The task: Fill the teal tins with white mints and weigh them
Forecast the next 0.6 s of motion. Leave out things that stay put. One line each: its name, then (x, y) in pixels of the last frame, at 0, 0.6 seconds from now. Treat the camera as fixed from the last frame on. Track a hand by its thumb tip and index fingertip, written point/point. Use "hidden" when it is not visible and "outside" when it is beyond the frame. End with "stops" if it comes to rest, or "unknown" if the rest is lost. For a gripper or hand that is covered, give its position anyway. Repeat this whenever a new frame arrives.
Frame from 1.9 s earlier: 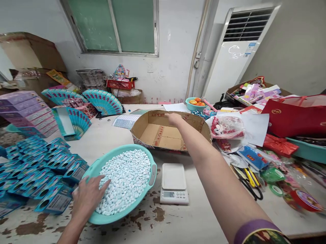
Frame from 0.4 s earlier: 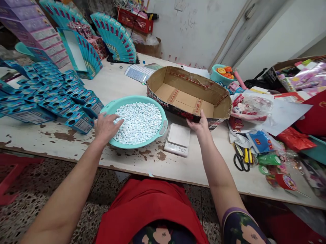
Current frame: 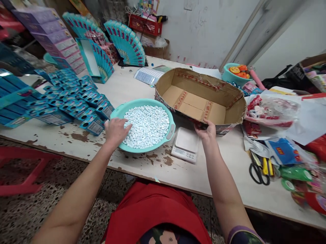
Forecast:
right hand: (203, 120)/(204, 119) (199, 126)/(202, 122)

